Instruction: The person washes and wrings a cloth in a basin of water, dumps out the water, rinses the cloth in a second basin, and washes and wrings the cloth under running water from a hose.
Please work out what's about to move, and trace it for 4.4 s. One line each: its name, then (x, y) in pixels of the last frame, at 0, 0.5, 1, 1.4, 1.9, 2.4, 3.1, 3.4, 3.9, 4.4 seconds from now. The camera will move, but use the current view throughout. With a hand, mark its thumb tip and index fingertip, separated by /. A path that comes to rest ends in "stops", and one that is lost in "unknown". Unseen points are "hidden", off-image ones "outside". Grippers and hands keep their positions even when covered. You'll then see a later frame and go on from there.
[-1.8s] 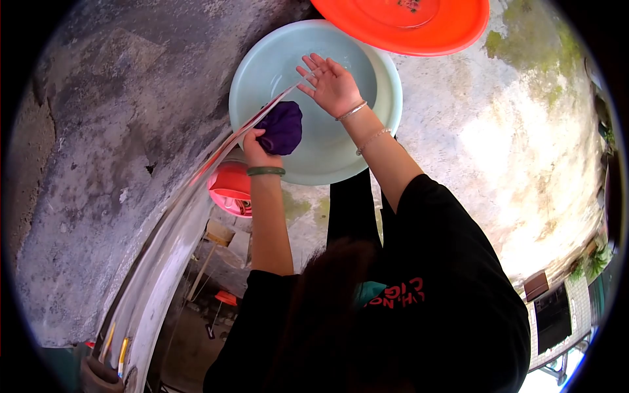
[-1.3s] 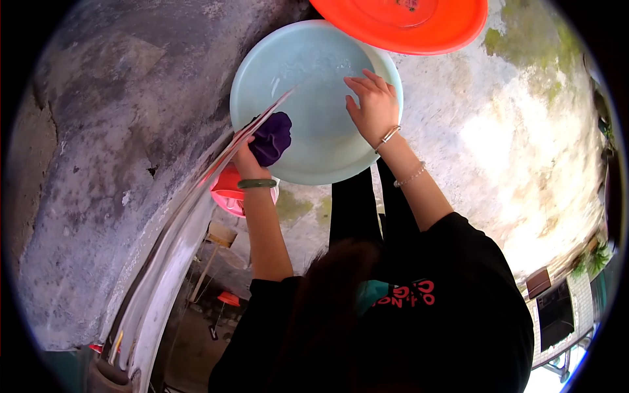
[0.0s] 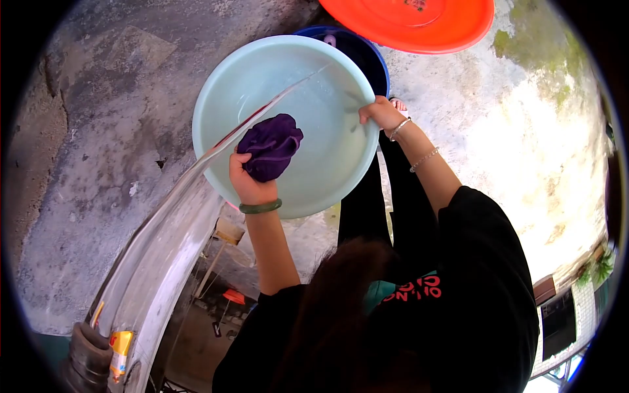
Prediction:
purple cloth: (270, 146) (279, 145) (307, 103) (340, 78) (344, 59) (298, 59) (321, 87) (324, 94) (336, 67) (317, 78)
light blue plastic basin: (286, 126) (317, 104) (323, 99) stops
left hand: (244, 152)/(249, 134) (257, 147)/(259, 134) (285, 88)/(284, 88) (342, 59)/(333, 64) (346, 26)/(339, 27) (284, 77)/(307, 73) (293, 54)/(299, 63) (314, 59)/(315, 63) (306, 78)/(298, 70) (287, 70)/(293, 68)
right hand: (362, 116)/(358, 115) (387, 124)/(384, 122) (382, 122)/(383, 120) (396, 124)/(413, 111) (365, 25)/(330, 31) (283, 51)/(290, 59) (332, 71)/(333, 70) (349, 63)/(334, 65) (353, 48)/(345, 53) (324, 62)/(330, 62)

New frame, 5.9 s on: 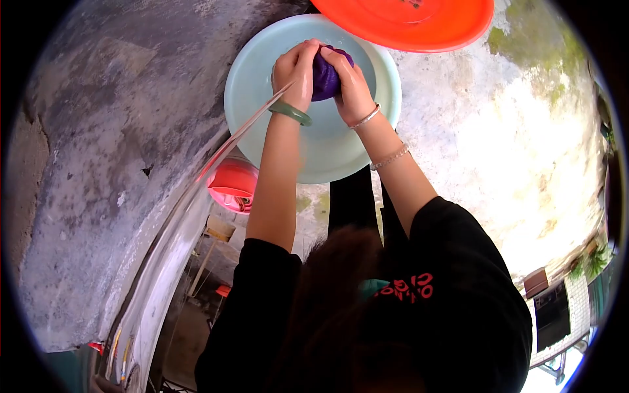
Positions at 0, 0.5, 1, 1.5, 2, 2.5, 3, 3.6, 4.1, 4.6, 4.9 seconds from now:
purple cloth: (327, 74) (292, 80) (324, 103) (294, 87) (311, 78) (311, 71) (304, 75) (314, 89) (317, 87) (303, 78) (293, 88)
left hand: (312, 39)/(321, 51) (256, 61)/(283, 57) (316, 86)/(314, 93) (280, 93)/(266, 78) (295, 89)/(290, 57) (274, 57)/(292, 57) (262, 68)/(281, 57) (287, 71)/(302, 67) (311, 50)/(311, 72) (261, 78)/(274, 76) (266, 81)/(284, 62)
right hand: (325, 53)/(318, 47) (268, 81)/(284, 85) (337, 79)/(339, 87) (308, 93)/(314, 78) (326, 63)/(326, 50) (335, 53)/(330, 50) (335, 72)/(331, 62) (347, 66)/(338, 66) (327, 55)/(308, 68) (277, 70)/(297, 72) (266, 128)/(284, 120)

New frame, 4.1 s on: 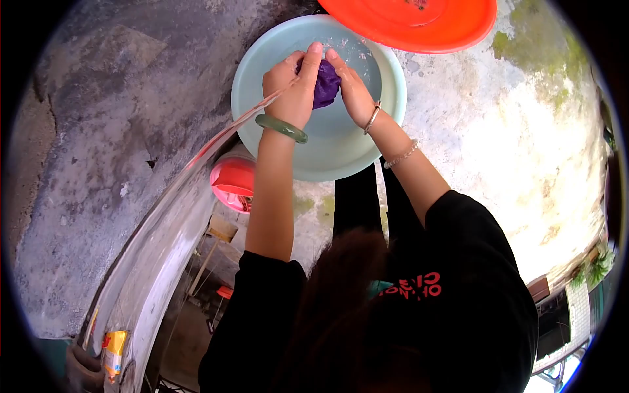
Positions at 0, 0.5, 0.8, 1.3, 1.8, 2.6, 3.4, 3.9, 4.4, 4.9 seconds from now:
purple cloth: (323, 83) (310, 73) (299, 83) (312, 84) (346, 75) (320, 83) (322, 111) (304, 82) (302, 94) (303, 94)
left hand: (318, 45)/(317, 68) (268, 73)/(280, 73) (273, 76)/(291, 59) (294, 65)/(311, 65) (344, 49)/(338, 56) (298, 67)/(315, 70) (320, 111)/(301, 90) (274, 65)/(282, 65) (228, 95)/(248, 73) (252, 107)/(240, 97)
right hand: (334, 51)/(315, 65) (284, 64)/(304, 67) (272, 122)/(290, 113) (304, 58)/(317, 68) (357, 53)/(336, 56) (310, 75)/(318, 79) (370, 92)/(360, 94) (318, 47)/(304, 56) (341, 65)/(323, 60) (329, 67)/(310, 67)

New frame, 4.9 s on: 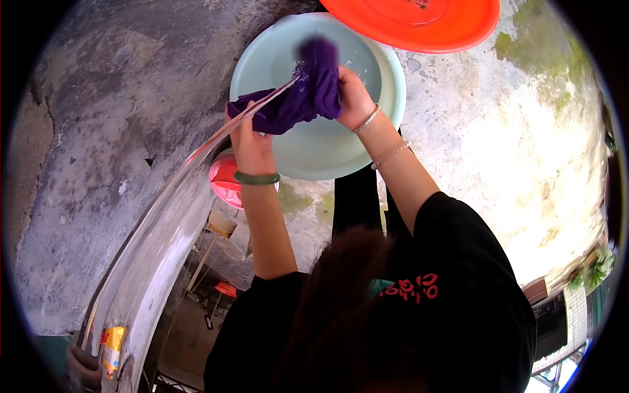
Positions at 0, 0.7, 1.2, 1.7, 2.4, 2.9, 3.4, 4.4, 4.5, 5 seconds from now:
purple cloth: (301, 93) (297, 74) (328, 75) (290, 89) (341, 106) (314, 70) (306, 69) (290, 100) (297, 99) (303, 83)
left hand: (250, 106)/(238, 96) (278, 56)/(281, 66) (318, 45)/(304, 33) (271, 73)/(289, 67) (321, 86)/(334, 98) (279, 51)/(299, 58) (303, 97)/(289, 61) (300, 119)/(276, 76) (301, 100)/(284, 76) (263, 77)/(279, 72)
right hand: (328, 66)/(308, 66) (327, 69)/(331, 56) (334, 49)/(320, 53) (273, 85)/(290, 88) (356, 73)/(356, 87) (323, 60)/(320, 49) (341, 30)/(322, 26) (329, 64)/(313, 73) (321, 62)/(288, 81) (329, 57)/(320, 59)

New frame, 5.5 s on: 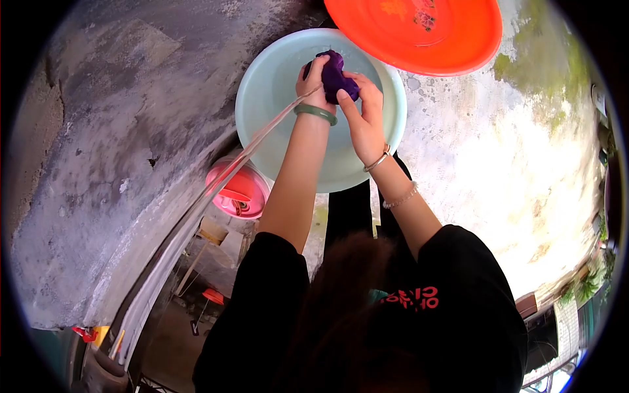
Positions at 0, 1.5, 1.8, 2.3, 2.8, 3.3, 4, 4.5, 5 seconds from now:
purple cloth: (333, 78) (313, 129) (316, 129) (299, 148) (297, 148) (297, 145) (306, 146) (290, 166) (306, 163)
left hand: (324, 56)/(322, 56) (282, 116)/(303, 109) (298, 126)/(299, 116) (275, 117)/(302, 109) (278, 122)/(267, 131) (294, 131)/(281, 144) (301, 130)/(290, 137) (257, 121)/(271, 128) (302, 150)/(294, 171)
right hand: (343, 92)/(345, 84) (309, 135)/(327, 86) (310, 116)/(313, 113) (274, 170)/(292, 167) (311, 108)/(310, 143) (315, 117)/(312, 130) (333, 122)/(324, 143) (305, 133)/(304, 167) (316, 121)/(318, 144)

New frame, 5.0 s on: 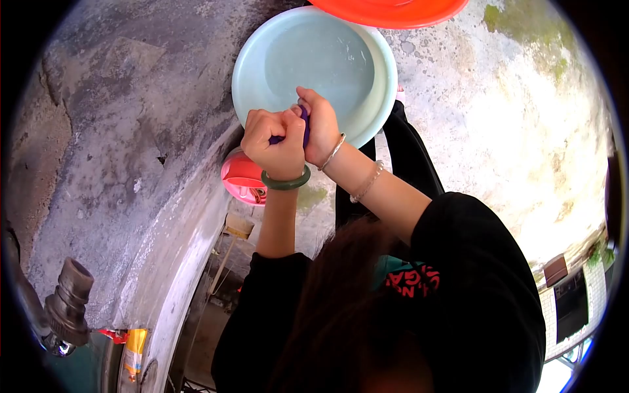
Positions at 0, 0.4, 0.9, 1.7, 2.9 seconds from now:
purple cloth: (297, 127) (304, 122) (311, 121) (259, 189) hidden
light blue plastic basin: (314, 84) (314, 84) (314, 84) (314, 82) (308, 257)
left hand: (290, 114)/(284, 134) (303, 117)/(294, 134) (302, 111)/(291, 129) (237, 180)/(244, 179) (378, 322)/(381, 319)
right hand: (301, 88)/(307, 108) (305, 95)/(311, 108) (313, 89)/(317, 104) (375, 100)/(371, 91) (350, 305)/(349, 286)

